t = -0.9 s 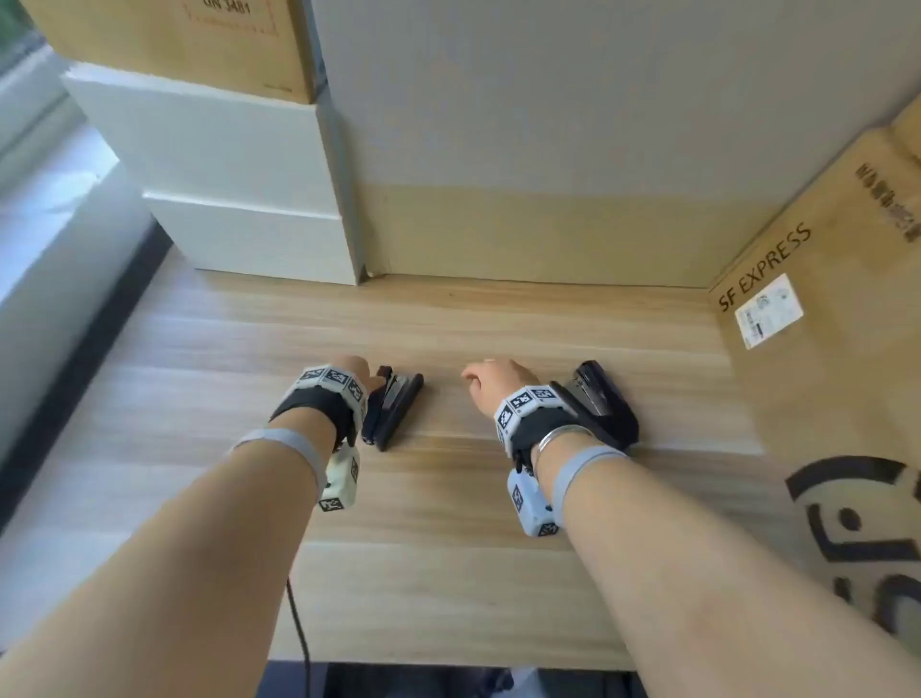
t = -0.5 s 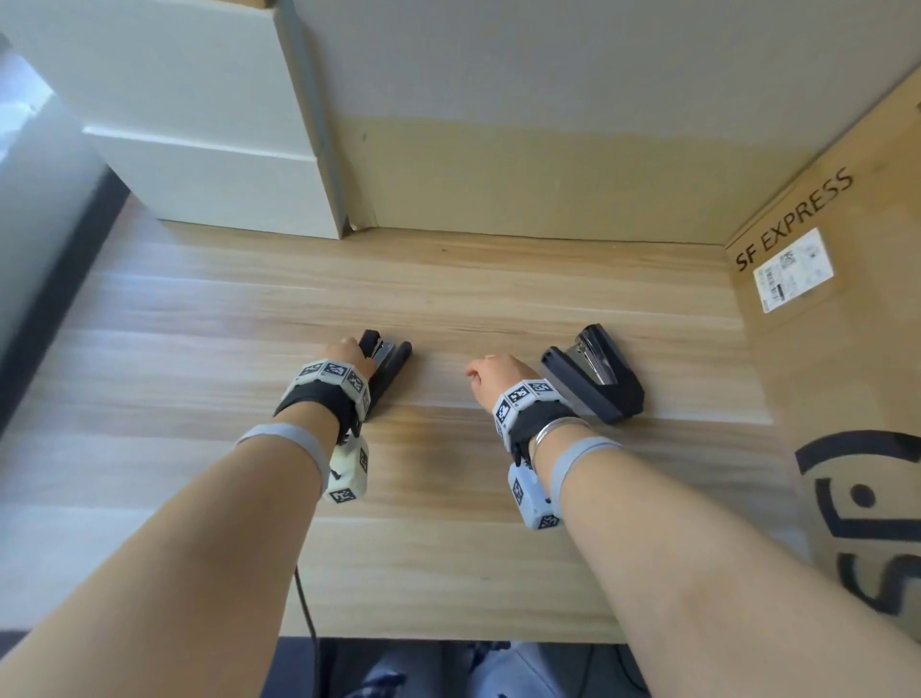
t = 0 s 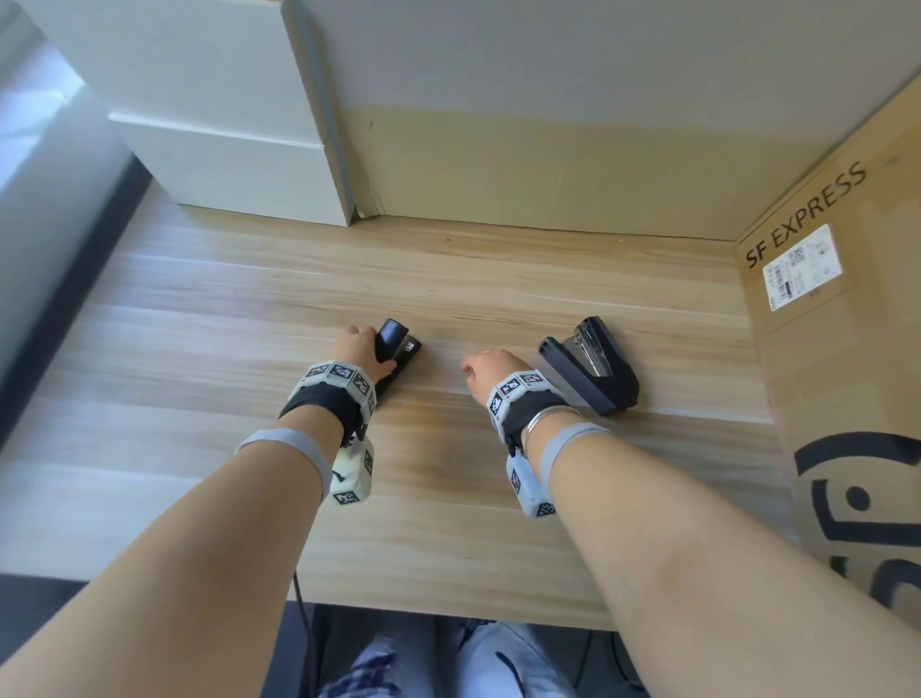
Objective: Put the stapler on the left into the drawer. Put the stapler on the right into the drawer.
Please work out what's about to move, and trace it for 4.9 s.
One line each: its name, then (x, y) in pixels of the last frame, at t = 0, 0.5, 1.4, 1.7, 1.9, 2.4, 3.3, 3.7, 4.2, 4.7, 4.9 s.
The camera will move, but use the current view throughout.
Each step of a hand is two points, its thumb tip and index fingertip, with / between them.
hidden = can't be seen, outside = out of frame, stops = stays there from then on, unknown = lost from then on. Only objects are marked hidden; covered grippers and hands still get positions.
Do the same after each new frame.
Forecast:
small black stapler: (391, 353) (363, 379) outside (86, 668) (124, 659) (162, 642) (155, 668) stops
large dark grey stapler: (593, 368) (593, 368) (593, 368) (593, 368) (593, 368) (593, 368) (593, 368) (593, 368) (585, 354) (577, 358) (570, 359)
left hand: (392, 362)/(369, 343) (355, 406)/(341, 382) (1, 687)/outside (86, 695)/(66, 688) (130, 682)/(110, 676) (158, 671)/(146, 655) (121, 631)/(114, 614) (194, 497)/(186, 485) (404, 404)/(396, 397) (422, 391)/(417, 391) (425, 392)/(418, 393)
right hand: (479, 372)/(468, 374) (440, 396)/(429, 384) (234, 499)/(233, 452) (229, 502)/(232, 453) (229, 501)/(232, 453) (229, 505)/(232, 455) (229, 510)/(229, 458) (337, 450)/(335, 415) (569, 377)/(593, 343) (573, 385)/(621, 340) (565, 396)/(603, 344)

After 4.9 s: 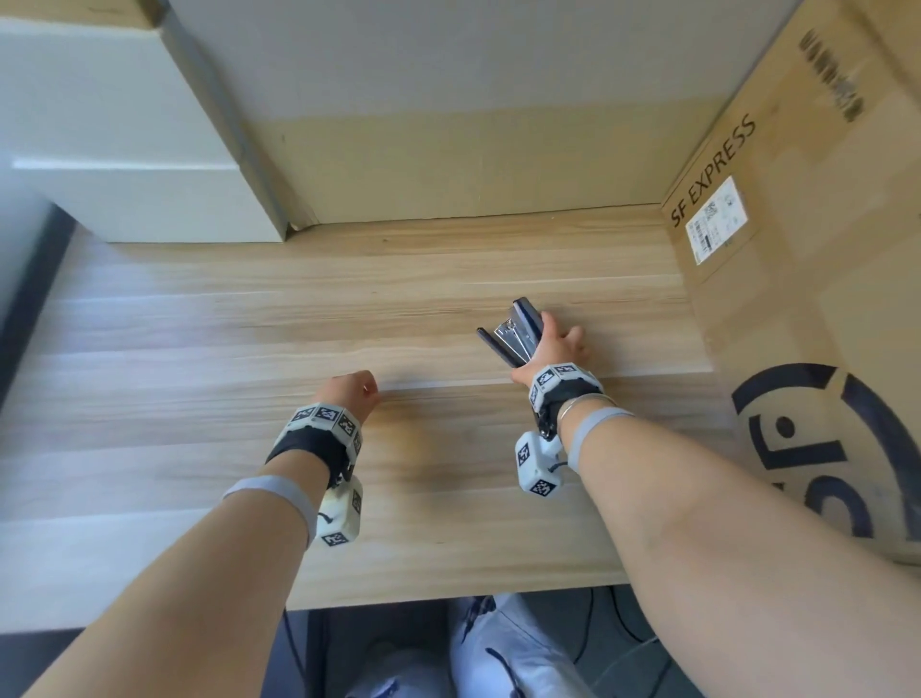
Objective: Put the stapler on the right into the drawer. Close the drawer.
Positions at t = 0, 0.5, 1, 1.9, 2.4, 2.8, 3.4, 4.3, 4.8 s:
large dark grey stapler: (518, 338) (483, 369) (360, 411) (84, 647) outside outside (230, 656) (222, 690) (222, 690)
grey drawer with wooden front: (292, 656) (292, 656) (292, 656) (292, 656) (292, 656) (292, 656) (292, 656) (292, 656) (267, 667)
left hand: (377, 391)/(373, 393) (377, 410)/(375, 410) (352, 410)/(358, 421) (83, 629)/(60, 620) outside outside/(196, 693) (238, 672)/(231, 660) outside outside
right hand: (512, 375)/(543, 319) (497, 403)/(503, 359) (376, 445)/(378, 404) (223, 524)/(220, 500) (236, 510)/(224, 495) (249, 506)/(224, 477) (240, 514)/(221, 477) (253, 508)/(224, 476) (247, 511)/(224, 475)

